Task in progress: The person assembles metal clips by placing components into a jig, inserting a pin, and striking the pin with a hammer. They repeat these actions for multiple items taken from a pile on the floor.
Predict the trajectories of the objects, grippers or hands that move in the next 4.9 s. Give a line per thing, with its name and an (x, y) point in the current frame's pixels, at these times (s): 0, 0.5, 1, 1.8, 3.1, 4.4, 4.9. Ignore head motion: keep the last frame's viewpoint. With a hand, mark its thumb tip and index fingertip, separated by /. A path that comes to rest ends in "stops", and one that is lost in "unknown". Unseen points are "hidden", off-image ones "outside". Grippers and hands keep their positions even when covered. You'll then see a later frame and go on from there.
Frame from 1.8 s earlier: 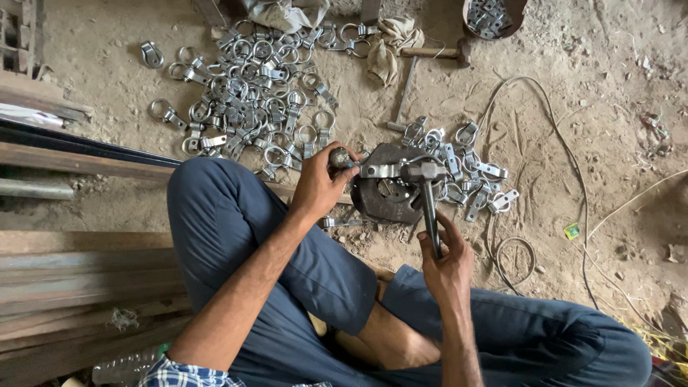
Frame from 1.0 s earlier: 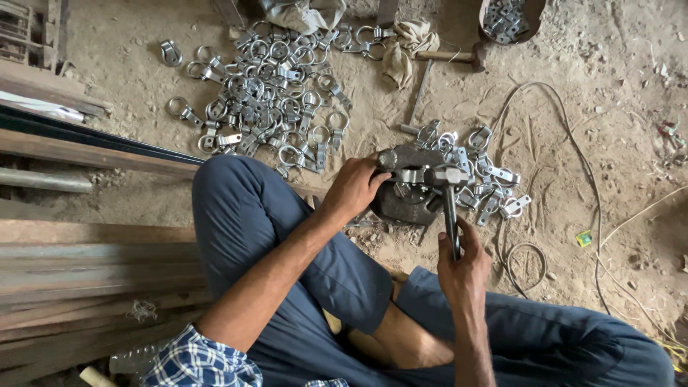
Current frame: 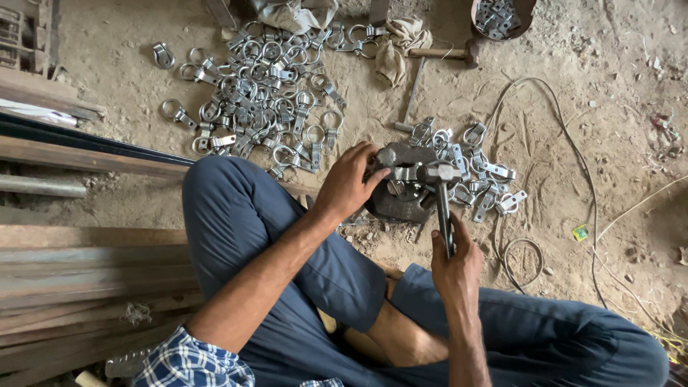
metal-handled hammer: (442, 197) (440, 196) (440, 196) (443, 197) (392, 182) (454, 237) (465, 245)
steel punch pin: (384, 158) (378, 153) (383, 158) (366, 155) (367, 166) (368, 164) (356, 161)
left hand: (388, 171)/(375, 154) (382, 165)/(377, 155) (387, 170)/(379, 159) (379, 167)/(375, 158) (383, 171)/(383, 151) (378, 173)/(375, 166) (374, 168)/(375, 160)
right hand: (437, 233)/(450, 213) (437, 234)/(450, 214) (437, 233)/(450, 214) (438, 230)/(452, 211) (394, 217)/(401, 213) (451, 261)/(438, 252) (464, 268)/(449, 262)

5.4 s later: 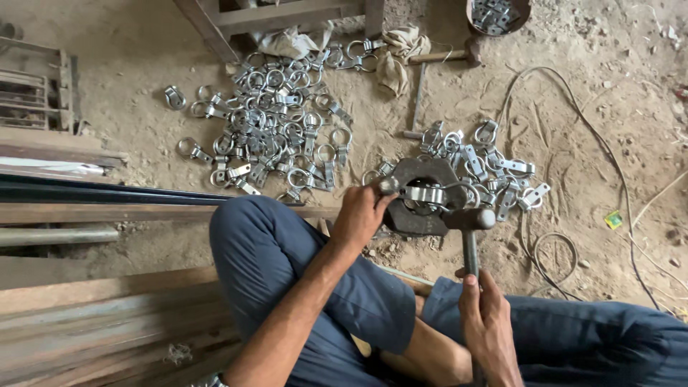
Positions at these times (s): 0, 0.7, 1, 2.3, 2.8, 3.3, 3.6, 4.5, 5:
metal-handled hammer: (470, 249) (433, 218) (446, 216) (515, 281) (503, 271) outside (446, 231) (472, 268) (474, 267)
steel punch pin: (387, 188) (396, 189) (398, 193) (370, 183) (385, 181) (397, 186) (385, 196) (374, 173) (368, 177)
left hand: (395, 196)/(388, 193) (401, 198)/(399, 185) (402, 200)/(398, 186) (388, 192)/(386, 183) (394, 193)/(387, 188) (398, 198)/(391, 195) (400, 198)/(389, 190) (391, 188)/(387, 181) (388, 185)/(383, 176)
right hand: (470, 275)/(462, 276) (438, 261)/(435, 259) (453, 256)/(449, 265) (513, 305)/(488, 307) (498, 301)/(480, 303) (570, 283)/(550, 265) (443, 269)/(453, 256) (491, 290)/(459, 299) (494, 290)/(461, 299)

